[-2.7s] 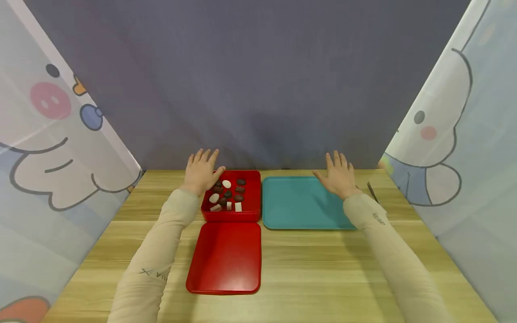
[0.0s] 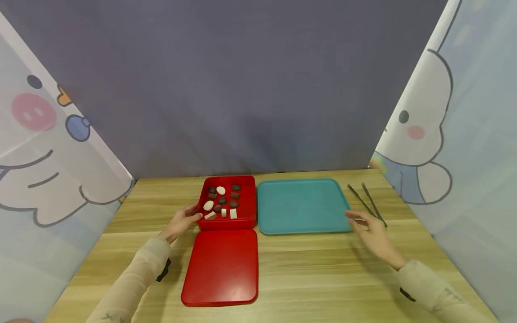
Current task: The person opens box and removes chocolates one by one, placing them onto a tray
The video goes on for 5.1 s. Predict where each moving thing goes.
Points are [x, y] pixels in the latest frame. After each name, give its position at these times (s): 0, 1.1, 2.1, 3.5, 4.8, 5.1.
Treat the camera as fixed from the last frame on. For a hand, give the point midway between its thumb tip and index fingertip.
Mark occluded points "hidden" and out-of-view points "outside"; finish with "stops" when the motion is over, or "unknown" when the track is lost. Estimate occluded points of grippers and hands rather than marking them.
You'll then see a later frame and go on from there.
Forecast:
metal tongs: [368, 205] [366, 202] [366, 198] [352, 188] [311, 182] [303, 183]
right hand: [351, 220] [376, 212] [377, 209] [364, 198] [322, 193] [314, 194]

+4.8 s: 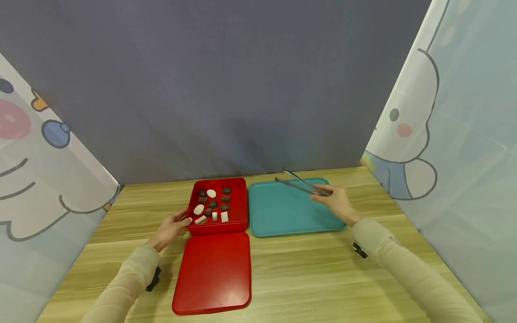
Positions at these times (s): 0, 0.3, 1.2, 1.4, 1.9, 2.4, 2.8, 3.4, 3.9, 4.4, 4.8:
metal tongs: [302, 184] [295, 185] [272, 186] [267, 185] [259, 186] [253, 186] [248, 188] [246, 188] [244, 189] stops
right hand: [313, 193] [305, 194] [279, 193] [276, 193] [267, 193] [261, 192] [256, 195] [252, 195] [248, 196] [244, 194] [243, 193]

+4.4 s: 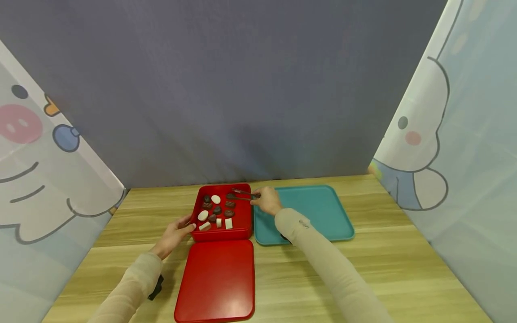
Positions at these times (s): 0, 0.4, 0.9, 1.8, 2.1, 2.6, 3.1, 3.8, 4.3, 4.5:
metal tongs: [248, 196] [246, 196] [245, 195] [244, 196] [243, 196] [245, 195] [247, 193] [262, 190] [274, 188] [277, 188]
dark oval chocolate: [231, 196] [231, 196] [231, 196] [229, 198] [228, 197] [229, 195] [229, 193] [243, 188] [254, 186] [257, 187]
right hand: [249, 200] [247, 199] [247, 198] [245, 200] [245, 200] [250, 200] [255, 200] [270, 195] [282, 194] [285, 195]

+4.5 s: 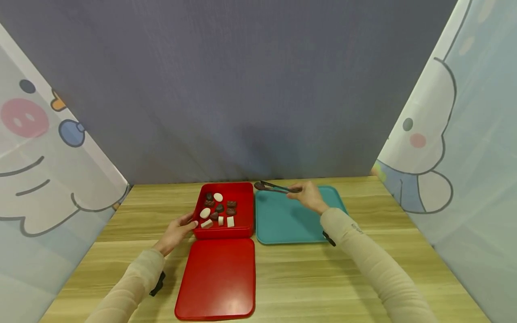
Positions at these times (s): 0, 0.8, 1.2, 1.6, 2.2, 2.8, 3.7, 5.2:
metal tongs: [279, 188] [286, 192] [285, 195] [284, 197] [283, 198] [283, 198] [285, 193] [263, 192]
dark oval chocolate: [259, 186] [267, 189] [267, 193] [266, 195] stops
right hand: [287, 195] [295, 198] [294, 202] [293, 203] [292, 204] [291, 204] [292, 200] [270, 198]

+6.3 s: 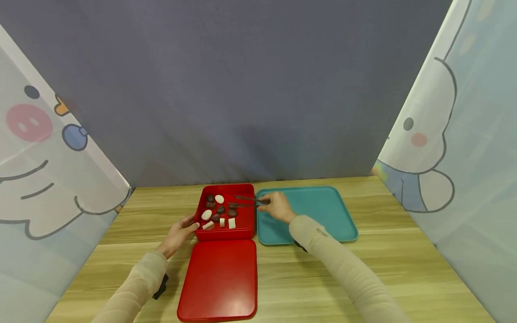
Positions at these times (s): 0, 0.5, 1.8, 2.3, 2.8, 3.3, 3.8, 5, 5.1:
metal tongs: [250, 202] [247, 203] [245, 204] [245, 202] [247, 200] [254, 195] [260, 190] [289, 187] [290, 187]
brown rectangular chocolate: [233, 205] [233, 205] [231, 207] [232, 206] [232, 203] [237, 197] [241, 191] [271, 186] [272, 186]
right hand: [256, 207] [252, 207] [249, 208] [250, 207] [252, 206] [259, 202] [267, 196] [297, 192] [299, 193]

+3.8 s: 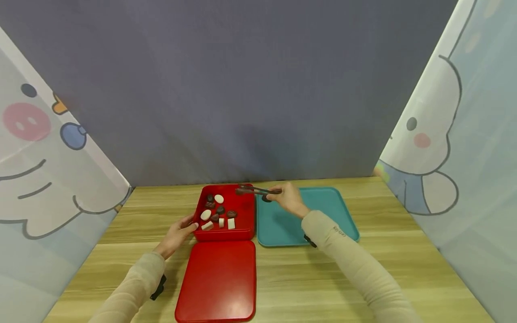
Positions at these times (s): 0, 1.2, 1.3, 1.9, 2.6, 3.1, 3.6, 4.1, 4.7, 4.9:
metal tongs: [259, 190] [289, 187] [290, 188] [295, 194] [295, 196] [295, 198] [297, 198] [297, 197] [291, 193] [286, 193]
brown rectangular chocolate: [240, 191] [270, 186] [272, 187] [279, 193] [278, 196] stops
right hand: [266, 196] [297, 193] [299, 194] [304, 200] [303, 203] [304, 204] [305, 206] [305, 203] [301, 200] [296, 199]

